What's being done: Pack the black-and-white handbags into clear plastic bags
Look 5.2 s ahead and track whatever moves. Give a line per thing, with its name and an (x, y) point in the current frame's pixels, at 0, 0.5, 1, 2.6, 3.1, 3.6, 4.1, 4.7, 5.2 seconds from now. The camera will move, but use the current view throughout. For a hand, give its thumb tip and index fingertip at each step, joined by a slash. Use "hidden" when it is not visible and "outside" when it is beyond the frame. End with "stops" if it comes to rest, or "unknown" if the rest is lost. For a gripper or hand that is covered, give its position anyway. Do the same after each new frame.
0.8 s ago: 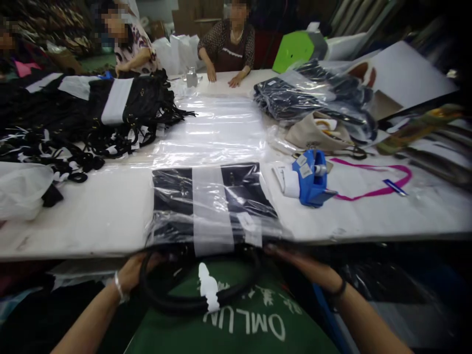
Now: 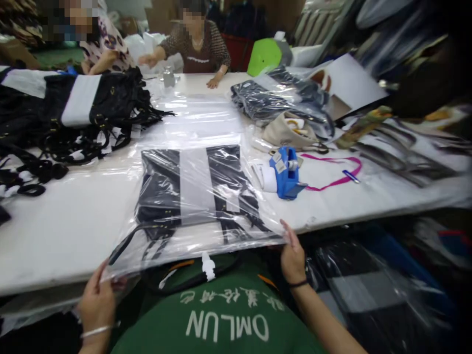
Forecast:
black handbag with white band: (195, 189) (194, 168) (196, 163) hidden (180, 169) (179, 167) (177, 167) (182, 173) (181, 183)
clear plastic bag: (196, 205) (193, 166) (199, 171) (180, 188) (181, 183) (180, 184) (183, 184) (179, 191) (182, 189)
left hand: (108, 269)/(105, 257) (149, 193)/(149, 185) (146, 225)/(140, 210) (90, 254)/(95, 232) (135, 232)/(139, 222) (139, 235)/(141, 224) (133, 236)/(137, 224) (148, 261)/(157, 237) (173, 216)/(177, 203)

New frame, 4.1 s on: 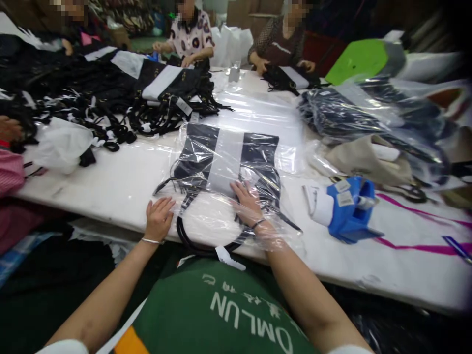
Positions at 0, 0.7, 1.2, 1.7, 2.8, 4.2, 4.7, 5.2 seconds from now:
black handbag with white band: (226, 163) (229, 168) (238, 176) (223, 169) (222, 167) (227, 167) (230, 176) (234, 186)
clear plastic bag: (223, 181) (218, 185) (223, 184) (222, 184) (223, 188) (222, 192) (224, 202) (233, 214)
left hand: (168, 211)/(174, 202) (176, 239)/(190, 221) (216, 209)/(221, 198) (221, 258)/(232, 231) (182, 177)/(186, 168) (146, 210)/(145, 211) (148, 215)/(143, 223) (183, 170)/(181, 169)
right hand: (233, 196)/(233, 182) (256, 253)/(257, 233) (246, 256)/(244, 257) (222, 252)/(215, 235) (243, 241)/(245, 256) (302, 256)/(298, 238) (308, 269)/(296, 252) (321, 190)/(311, 175)

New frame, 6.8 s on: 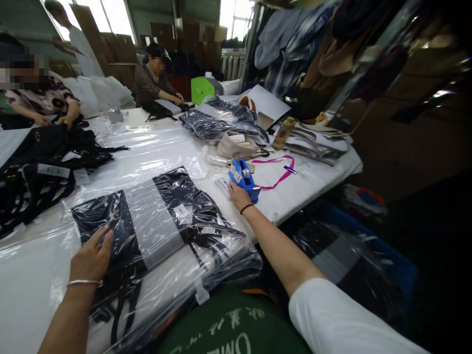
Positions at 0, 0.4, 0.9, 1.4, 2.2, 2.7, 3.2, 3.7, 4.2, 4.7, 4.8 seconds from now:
white barcode label sheet: (233, 184) (245, 178) (189, 264) (185, 243) (219, 210) (207, 218) (179, 247) (180, 256) (175, 259) (175, 255) (174, 252)
blank white backing paper: hidden hidden (169, 249) (181, 267) (170, 256) outside outside hidden hidden hidden hidden
left hand: (113, 232)/(111, 227) (140, 233)/(139, 225) (176, 256)/(182, 259) (188, 256)/(188, 251) (175, 248)/(175, 250) (112, 298)/(114, 320) outside (172, 257)/(169, 267) (173, 257)/(176, 258) (179, 256)/(178, 260) (179, 253)/(178, 259)
right hand: (229, 188)/(229, 181) (239, 186)/(238, 176) (181, 257)/(175, 245) (189, 269)/(178, 263) (221, 214)/(216, 211) (212, 222)/(211, 220) (185, 255)/(185, 252) (194, 265)/(188, 266) (185, 266)/(180, 240) (185, 268)/(182, 264) (187, 264)/(184, 264)

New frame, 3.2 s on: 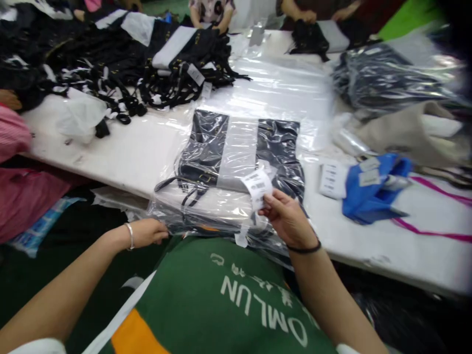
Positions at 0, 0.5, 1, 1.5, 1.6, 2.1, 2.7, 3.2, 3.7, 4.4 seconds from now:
white barcode label sheet: (258, 187) (255, 194) (247, 192) (248, 190) (249, 188) (298, 170) (334, 173) stops
small barcode sticker: hidden hidden hidden (249, 200) (250, 202) (361, 204) (357, 180) (220, 117) (215, 127) hidden
left hand: (172, 239)/(164, 242) (254, 188)/(242, 193) (253, 189)/(249, 192) (255, 193)/(249, 196) (257, 191)/(249, 194) (317, 173)/(299, 176) (270, 150)/(269, 152) (217, 144)/(210, 125) (216, 144)/(208, 120) (212, 143)/(209, 129)
right hand: (264, 195)/(261, 194) (271, 209)/(259, 206) (260, 202)/(262, 183) (255, 205)/(253, 200) (258, 204)/(255, 202) (377, 210)/(376, 210) (356, 183)/(362, 174) (220, 113)/(225, 110) (214, 124)/(220, 118) (211, 132)/(210, 123)

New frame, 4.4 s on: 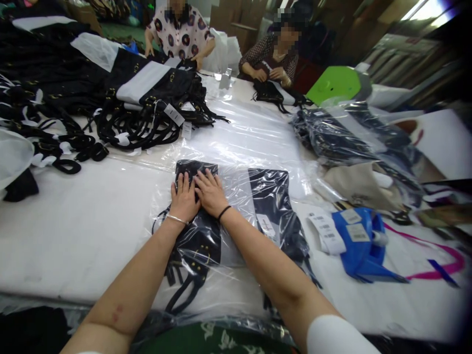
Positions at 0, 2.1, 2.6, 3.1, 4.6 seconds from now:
black handbag with white band: (236, 216) (272, 214) (276, 212) (238, 197) (252, 218)
clear plastic bag: (236, 244) (274, 249) (280, 251) (242, 232) (264, 262)
left hand: (200, 197)/(194, 179) (346, 192)/(327, 189) (219, 207)/(211, 210) (173, 203)/(165, 207) (226, 337)/(234, 314)

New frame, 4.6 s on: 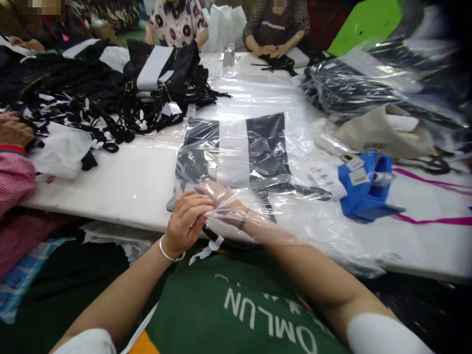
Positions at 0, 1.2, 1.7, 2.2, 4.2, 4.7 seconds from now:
clear plastic bag: (243, 187) hidden (243, 186) (244, 190) (263, 181) (256, 179)
right hand: (201, 205)/(195, 193) (182, 172)/(183, 171) (172, 195)/(181, 190) (175, 185)/(174, 181) (361, 254)/(359, 242) (347, 263)/(347, 253)

